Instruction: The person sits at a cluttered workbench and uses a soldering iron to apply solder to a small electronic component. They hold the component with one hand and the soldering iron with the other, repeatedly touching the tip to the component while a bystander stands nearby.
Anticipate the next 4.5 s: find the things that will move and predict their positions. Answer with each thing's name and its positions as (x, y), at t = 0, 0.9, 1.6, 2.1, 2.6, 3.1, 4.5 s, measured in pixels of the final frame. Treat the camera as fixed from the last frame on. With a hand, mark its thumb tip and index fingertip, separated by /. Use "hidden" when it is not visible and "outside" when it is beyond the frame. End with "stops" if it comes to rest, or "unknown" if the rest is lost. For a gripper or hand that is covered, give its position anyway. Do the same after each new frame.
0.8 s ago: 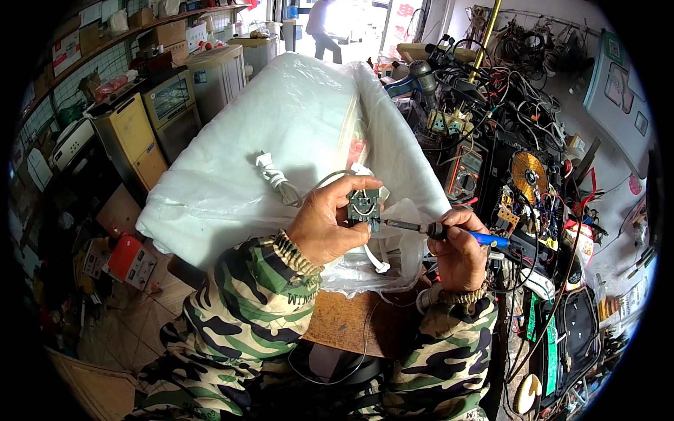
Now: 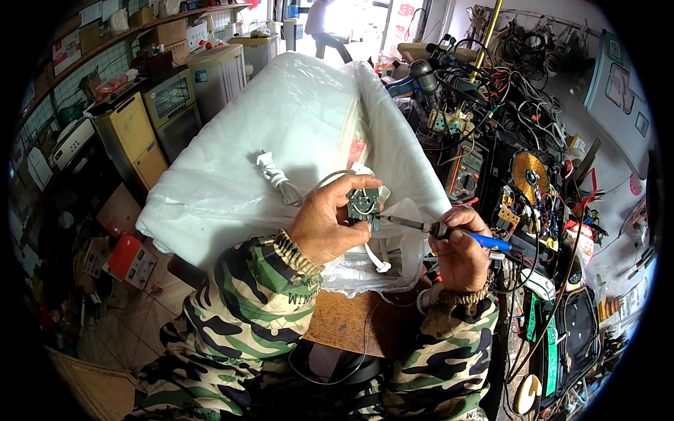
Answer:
blue-handled soldering iron: (442, 230) (438, 231) (458, 212) (411, 226) (409, 231) (407, 232) (397, 236)
left hand: (365, 231)/(379, 184) (362, 230)/(377, 183) (366, 223)/(375, 178) (371, 216)/(370, 168) (374, 216)/(369, 169) (379, 218)/(375, 175) (376, 214)/(374, 178)
right hand: (456, 233)/(452, 221) (448, 238)/(447, 222) (472, 220)/(465, 201) (369, 255)/(397, 229) (382, 246)/(397, 235) (383, 243)/(398, 236) (379, 248)/(385, 241)

